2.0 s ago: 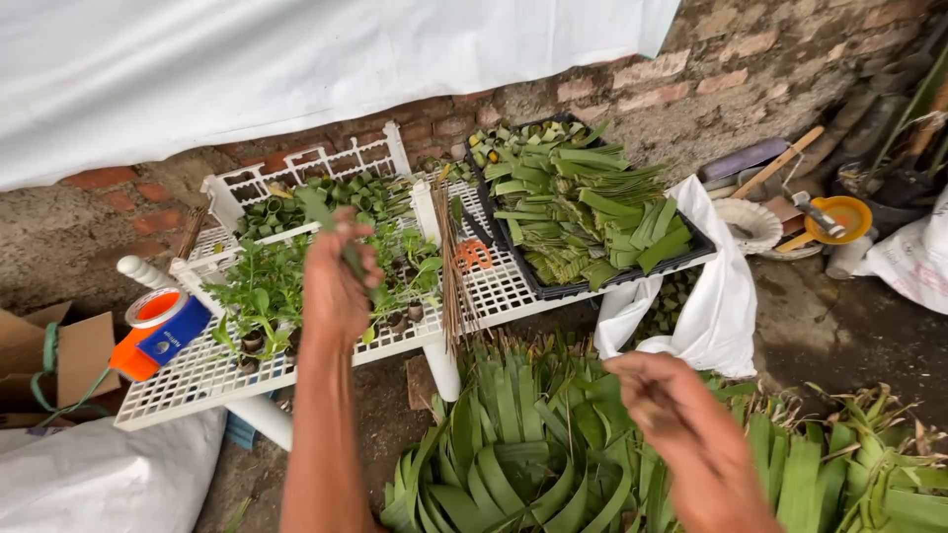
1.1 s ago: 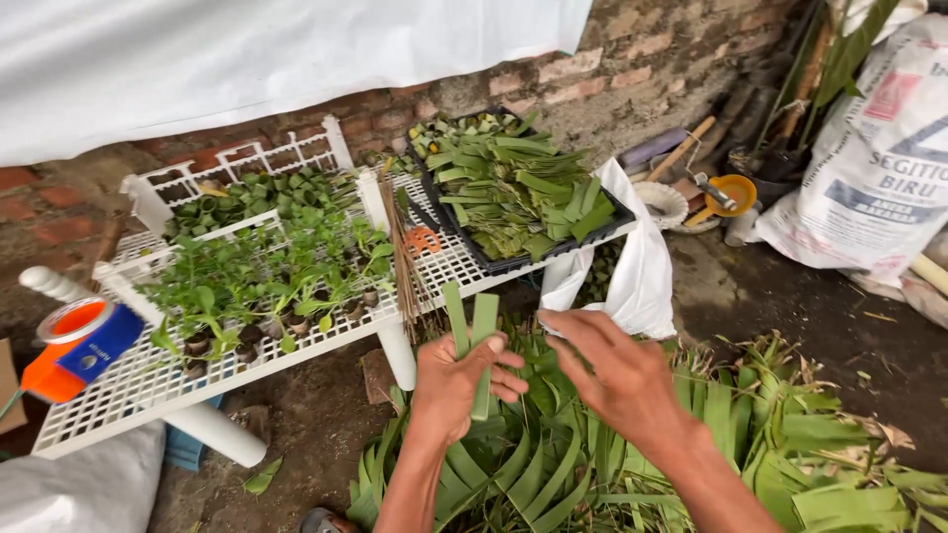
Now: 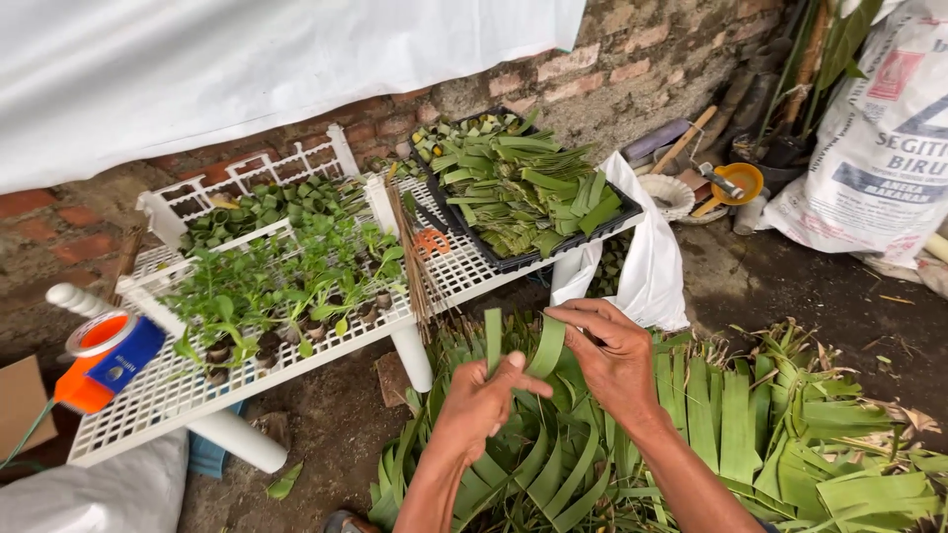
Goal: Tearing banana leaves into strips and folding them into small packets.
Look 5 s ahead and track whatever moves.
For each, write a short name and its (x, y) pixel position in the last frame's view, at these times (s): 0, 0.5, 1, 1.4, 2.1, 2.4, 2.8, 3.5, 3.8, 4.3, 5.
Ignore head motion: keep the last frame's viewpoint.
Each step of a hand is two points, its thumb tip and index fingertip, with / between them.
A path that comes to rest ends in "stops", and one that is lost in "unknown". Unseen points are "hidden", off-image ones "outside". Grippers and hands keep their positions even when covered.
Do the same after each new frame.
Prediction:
green banana leaf strip: (547, 349) (518, 369) (531, 362) (524, 358) (511, 333) (517, 334) (520, 324) (537, 320) (533, 324) (535, 332) (536, 341)
green banana leaf strip: (493, 348) (465, 345) (485, 341) (470, 339) (458, 338) (466, 339) (496, 346) (504, 330) (482, 313) (488, 317) (494, 325)
left hand: (522, 360)/(521, 405) (506, 367)/(510, 353) (534, 371)/(523, 376) (524, 362)/(524, 357) (513, 346)/(504, 331) (514, 347)/(511, 331) (520, 339)/(516, 376) (536, 335)/(537, 337) (529, 333)/(537, 322) (527, 345)/(527, 337) (526, 353)/(527, 351)
right hand: (560, 334)/(553, 310) (535, 380)/(524, 343) (544, 371)/(536, 352) (556, 353)/(534, 338) (548, 357)/(529, 334) (542, 357)/(528, 334) (542, 359)/(528, 331) (549, 345)/(544, 326) (560, 344)/(546, 326) (559, 350)/(546, 335) (558, 353)/(543, 339)

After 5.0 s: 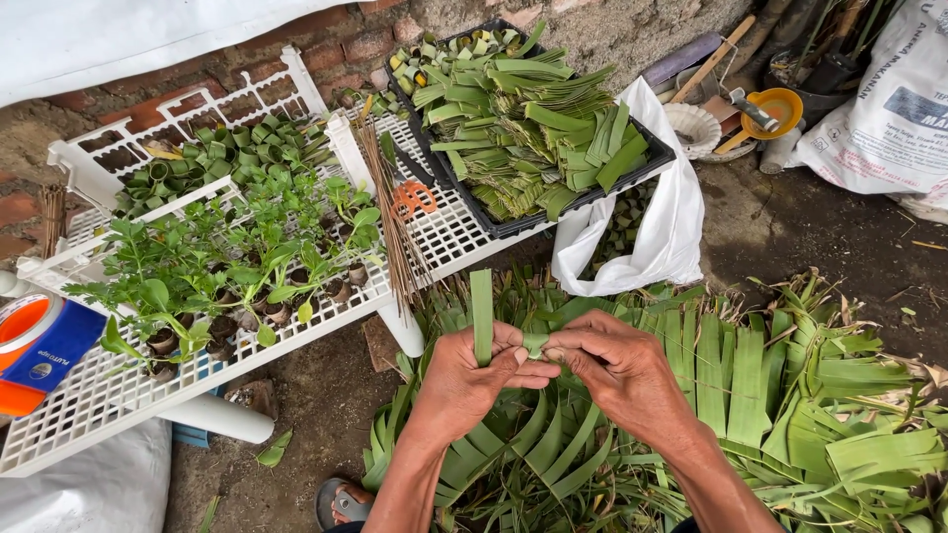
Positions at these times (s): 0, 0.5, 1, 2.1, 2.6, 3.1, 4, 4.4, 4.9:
green banana leaf strip: (535, 343) (534, 330) (496, 304) hidden hidden hidden hidden hidden hidden
green banana leaf strip: (483, 321) (482, 317) (448, 317) (386, 321) (433, 353) (474, 396) (518, 333) (532, 348) (530, 349)
left hand: (522, 356)/(524, 354) (529, 350)/(532, 336) (499, 323)/(494, 317) (380, 315)/(411, 322) (363, 378)/(450, 351) (488, 385)/(492, 375) (505, 354)/(481, 291) (509, 361)/(527, 326) (533, 366)/(522, 356)
right hand: (562, 358)/(543, 344) (555, 350)/(540, 337) (557, 325)/(547, 310) unknown

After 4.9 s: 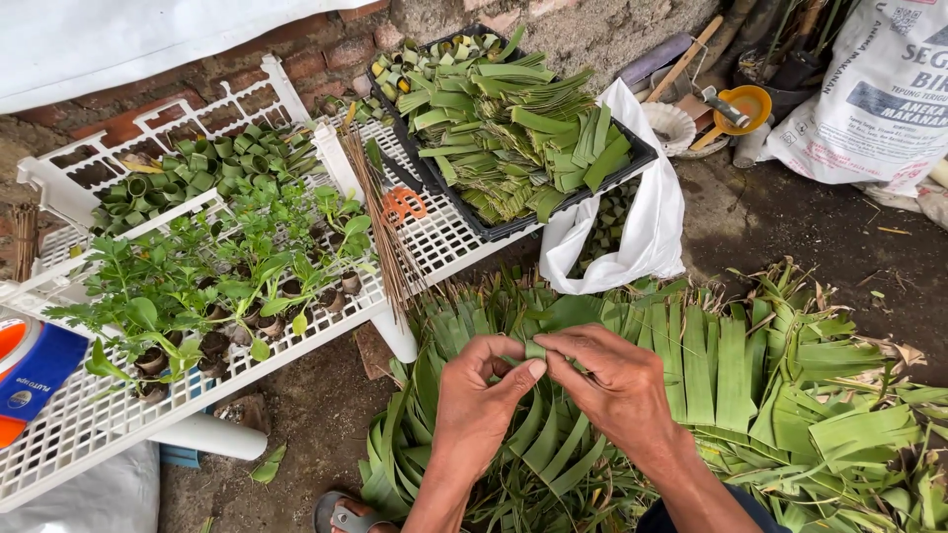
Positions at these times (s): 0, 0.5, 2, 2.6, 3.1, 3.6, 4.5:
green banana leaf strip: (535, 354) (545, 364) (532, 330) (537, 352) (537, 355) (544, 375) (561, 386)
thin brown stick: hidden hidden hidden hidden (702, 359) (708, 396) (749, 415)
left hand: (539, 371)/(527, 361) (541, 371)/(545, 356) (527, 357)/(535, 331) (529, 369)/(536, 355) (532, 372)/(534, 369) (539, 388)/(539, 385) (547, 393)/(555, 387)
right hand: (547, 365)/(538, 341) (571, 339)/(530, 330) (551, 366)/(534, 343) (563, 367)/(547, 355) (560, 368)/(545, 356) (566, 387)/(553, 379) (593, 400)/(568, 392)

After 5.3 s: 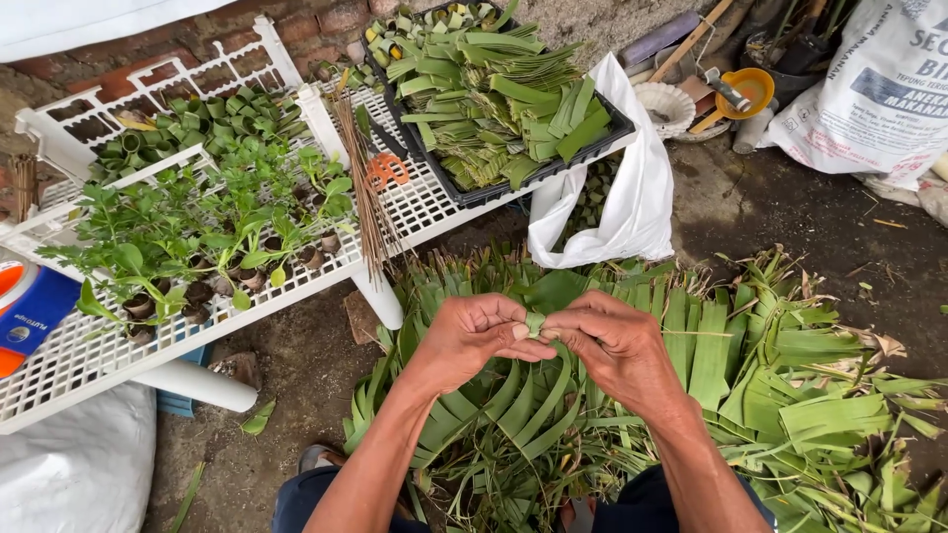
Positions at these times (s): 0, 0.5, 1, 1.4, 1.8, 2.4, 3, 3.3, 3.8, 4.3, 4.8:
green banana leaf strip: (535, 323) (526, 329) (519, 310) (513, 299) (434, 263) hidden hidden hidden hidden hidden hidden
thin brown stick: (681, 333) (675, 344) (675, 355) hidden hidden hidden outside outside (670, 523) (471, 379) (377, 311)
left hand: (523, 332)/(534, 328) (515, 339)/(527, 332) (514, 326)/(517, 316) (507, 311)/(513, 305) (424, 273)/(435, 259) (263, 244)/(236, 210) (302, 310)/(313, 300) (358, 286)/(373, 275) (399, 261)/(407, 259) (405, 265)/(414, 255) (381, 299)/(383, 283)
right hand: (561, 335)/(539, 324) (550, 340)/(529, 328) (532, 323)/(523, 317) (532, 312)/(519, 307) (545, 303)/(528, 293) (527, 323)/(522, 287) outside unknown

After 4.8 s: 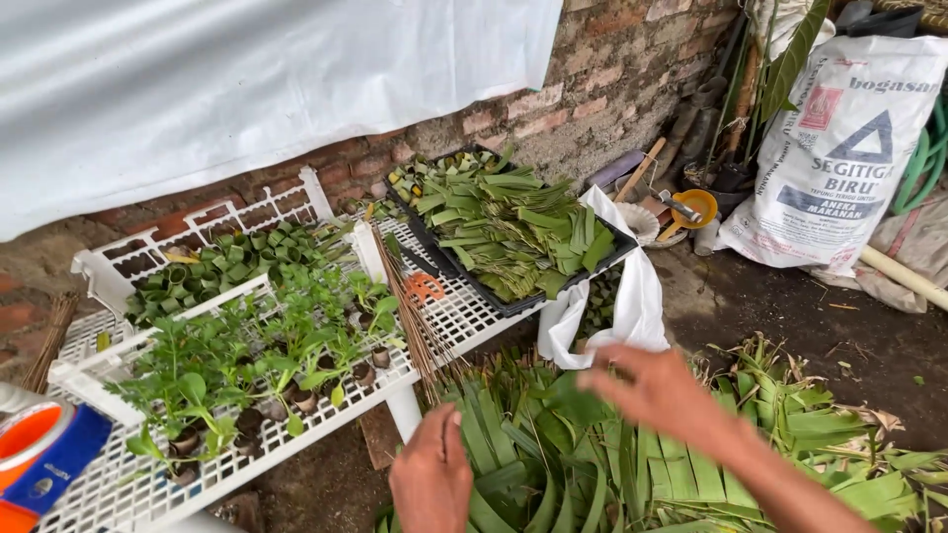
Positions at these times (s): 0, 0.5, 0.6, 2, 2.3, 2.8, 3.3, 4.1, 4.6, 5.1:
thin brown stick: (446, 437) (432, 434) (430, 435) (411, 439) (413, 424) hidden hidden hidden hidden hidden
bunch of banana leaf strips: hidden hidden hidden (545, 187) (549, 134) (477, 418) (493, 427) (505, 425) (473, 431) (433, 447)
left hand: (449, 423)/(449, 406) (433, 419)/(434, 406) (433, 419)/(434, 406) (415, 419)/(413, 409) (428, 413)/(429, 405) (449, 387)/(490, 369) (478, 382)/(504, 363) (469, 383)/(516, 394) (459, 385)/(480, 412) (416, 398)/(440, 424)
right hand: (589, 373)/(579, 348) (510, 232)/(544, 210) (512, 232)/(541, 213) (549, 163)/(556, 176) (576, 127)/(576, 136) (550, 472)/(527, 456) (578, 491)/(555, 458) (563, 467)/(545, 444) (593, 427)/(573, 410) (526, 429)/(525, 423)

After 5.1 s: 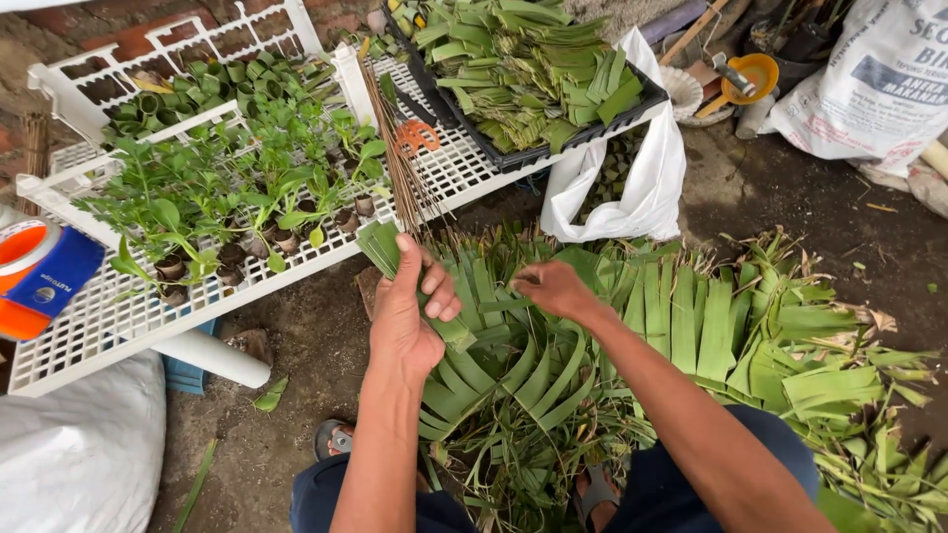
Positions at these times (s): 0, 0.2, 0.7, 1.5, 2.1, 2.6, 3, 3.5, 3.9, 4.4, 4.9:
bunch of banana leaf strips: (415, 284) (410, 297) (388, 287) (480, 279) (460, 257) (470, 261) (485, 256) (434, 282) (450, 280) (466, 275) (500, 282)
single flat banana leaf strip: hidden hidden (524, 312) (510, 297) hidden hidden hidden hidden hidden hidden hidden
left hand: (398, 236)/(423, 264) (403, 255)/(417, 265) (392, 258)/(407, 266) (465, 241)/(514, 269) (456, 212)/(466, 232) (475, 243)/(478, 233) (474, 252)/(475, 236) (414, 231)/(433, 249) (447, 241)/(458, 262) (484, 265)/(489, 249) (533, 287)/(533, 278)
right hand: (517, 288)/(518, 284) (522, 310)/(524, 316) (518, 313)/(515, 318) (523, 302)/(526, 313) (513, 333)/(504, 266) (528, 331)/(533, 263) (515, 317)/(505, 321) (495, 374)/(500, 370) (491, 369)/(492, 356) (587, 240)/(554, 225) (539, 250)/(534, 221)

